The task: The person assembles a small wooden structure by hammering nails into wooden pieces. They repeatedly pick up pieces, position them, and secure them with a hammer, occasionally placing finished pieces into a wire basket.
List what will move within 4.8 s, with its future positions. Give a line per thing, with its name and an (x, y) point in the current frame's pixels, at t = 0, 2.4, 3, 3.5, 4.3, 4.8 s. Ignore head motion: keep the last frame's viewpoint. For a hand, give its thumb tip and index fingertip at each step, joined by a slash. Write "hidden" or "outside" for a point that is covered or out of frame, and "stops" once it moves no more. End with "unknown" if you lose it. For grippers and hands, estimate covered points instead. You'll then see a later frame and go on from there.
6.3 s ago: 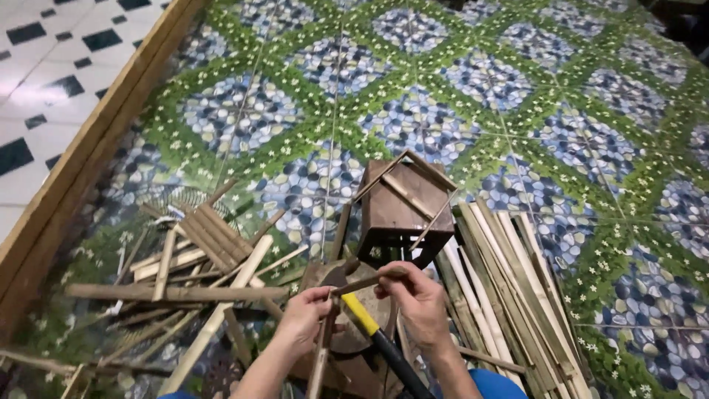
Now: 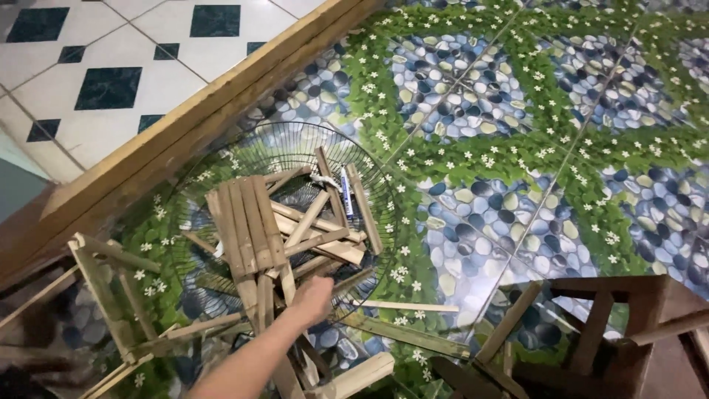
flat brown bamboo slat: hidden (342, 249) (331, 270) outside outside outside
flat brown bamboo slat: (316, 243) (324, 273) (331, 291) outside outside outside
left hand: (325, 292)/(327, 292) (343, 271)/(352, 265) (326, 291)/(348, 278) outside outside outside

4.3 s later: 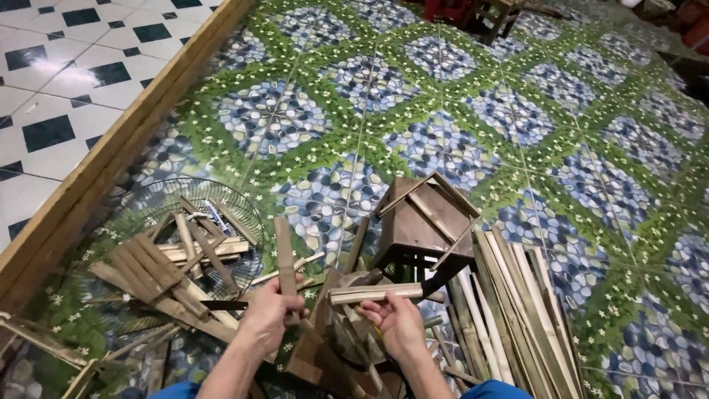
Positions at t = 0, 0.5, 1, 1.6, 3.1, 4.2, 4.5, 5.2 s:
short bamboo slat with pale inner face: (377, 294) (389, 283) (453, 319) (381, 339) (432, 330) hidden hidden hidden
flat brown bamboo slat: (286, 266) (328, 300) (330, 287) (343, 275) (387, 300) (378, 303) (379, 306) (371, 308)
flat brown bamboo slat: (288, 283) (324, 350) (336, 350) (338, 302) hidden (347, 292) (351, 290) (346, 297)
left hand: (301, 303)/(304, 281) (333, 314)/(340, 304) (343, 306)/(342, 302) (353, 293)/(361, 295) (343, 298)/(362, 305) (350, 299)/(363, 289) (362, 301)/(369, 284) (358, 301)/(364, 290)
right hand: (393, 293)/(385, 295) (397, 286)/(394, 286) (466, 317)/(462, 320) (377, 331)/(379, 302) (442, 290)/(437, 293) (387, 313)/(375, 297) (387, 315)/(378, 299) (382, 321)/(373, 300)

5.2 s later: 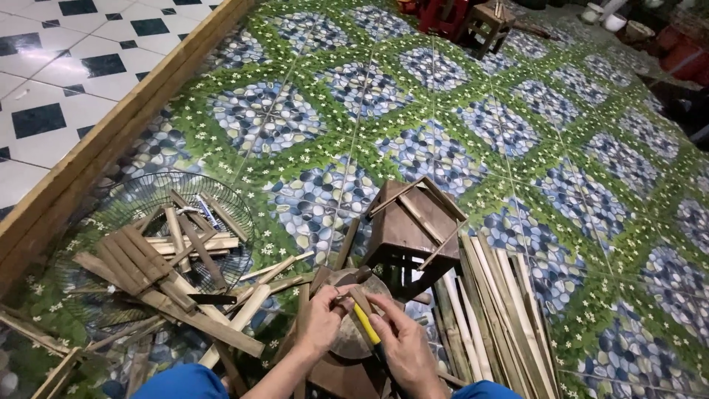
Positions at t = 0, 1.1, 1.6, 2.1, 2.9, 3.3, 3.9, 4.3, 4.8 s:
hammer with yellow and black handle: (369, 329) (369, 329) hidden hidden (376, 323) (386, 326) (386, 326) (370, 310) (401, 310)
flat brown bamboo slat: (364, 306) (355, 294) (348, 287) (343, 282) (322, 310) (321, 311) (321, 313) (319, 304) (326, 297)
flat brown bamboo slat: (339, 296) (321, 290) hidden hidden hidden hidden hidden hidden hidden
left hand: (351, 300)/(357, 289) (321, 307)/(314, 287) unknown

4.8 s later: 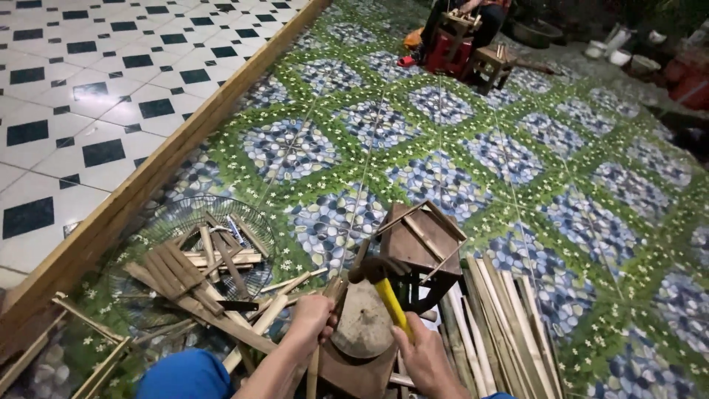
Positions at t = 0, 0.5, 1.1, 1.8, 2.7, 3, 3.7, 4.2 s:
hammer with yellow and black handle: (397, 313) (389, 302) (378, 308) hidden hidden hidden (358, 305) (358, 305)
flat brown bamboo slat: (330, 301) (330, 303) (298, 337) (312, 299) hidden hidden (304, 318) (332, 338)
left hand: (330, 303)/(335, 311) (329, 305)/(335, 314) (315, 301)/(316, 313) (309, 290)/(313, 304) (241, 304)/(237, 299) (235, 309)/(233, 306) (307, 286)/(315, 289) (348, 306)/(354, 308)
right hand: (396, 332)/(398, 330) (390, 323)/(391, 304) (378, 329)/(386, 312) (326, 271)/(320, 263) (308, 300)/(314, 297) (309, 274)/(309, 275) (344, 297)/(344, 288) (355, 324)/(346, 312)

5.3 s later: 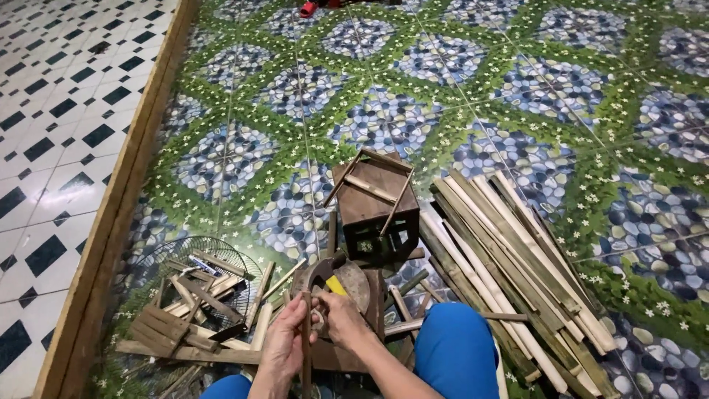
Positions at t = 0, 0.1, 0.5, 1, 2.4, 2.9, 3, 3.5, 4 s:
flat brown bamboo slat: (306, 338) (305, 338) (304, 339) (304, 337) (307, 329) (309, 326) (309, 324) (307, 317) (307, 316)
left hand: (300, 304)/(306, 293) (300, 305)/(303, 293) (300, 303)/(302, 294) (302, 306)/(304, 294) (310, 295)/(313, 282) stops
right hand: (317, 292)/(311, 303) (313, 312)/(307, 310) (322, 310)/(312, 303) (327, 311)/(312, 300) (321, 299)/(318, 296) stops

